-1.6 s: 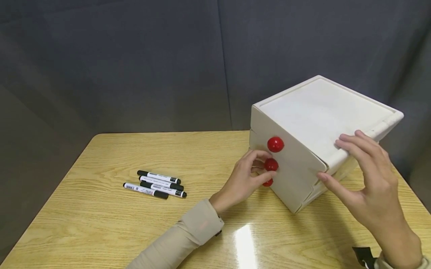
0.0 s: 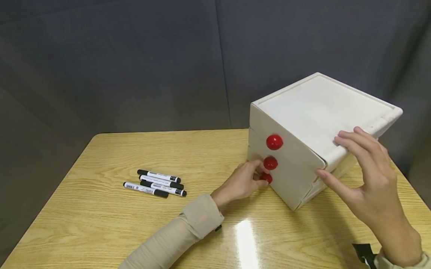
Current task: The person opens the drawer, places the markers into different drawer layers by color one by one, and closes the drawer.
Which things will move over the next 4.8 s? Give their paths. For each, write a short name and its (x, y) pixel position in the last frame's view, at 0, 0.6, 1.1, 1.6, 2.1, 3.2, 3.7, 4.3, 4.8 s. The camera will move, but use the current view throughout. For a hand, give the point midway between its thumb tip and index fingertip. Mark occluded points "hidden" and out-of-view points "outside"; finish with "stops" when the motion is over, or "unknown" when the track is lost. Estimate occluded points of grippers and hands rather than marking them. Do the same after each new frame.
white drawer with red knob: (276, 185) (270, 183) (264, 186) (258, 188) (256, 189) (252, 191) (247, 194) (244, 195) (241, 195)
left hand: (266, 176) (259, 181) (253, 187) (246, 189) (244, 190) (235, 195) (231, 197) (228, 199) (225, 198)

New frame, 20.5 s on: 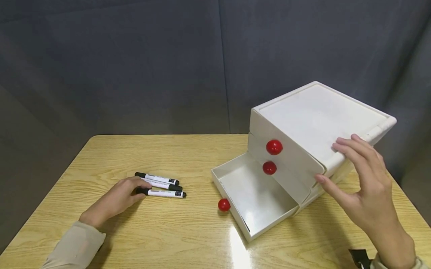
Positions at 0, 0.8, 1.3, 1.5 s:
white marker with black cap: (162, 194) (166, 191) (174, 184) hidden
left hand: (154, 188) (157, 186) (165, 181) unknown

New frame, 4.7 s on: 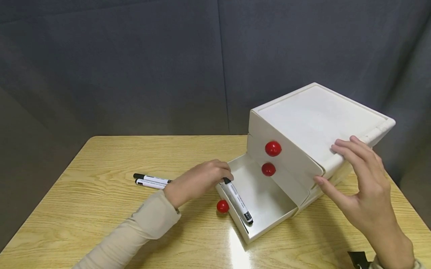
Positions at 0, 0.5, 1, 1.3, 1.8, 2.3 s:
white marker with black cap: (238, 200) (239, 202) (263, 186) hidden hidden hidden
left hand: (230, 182) (229, 181) (228, 179) (226, 178) (220, 176) unknown

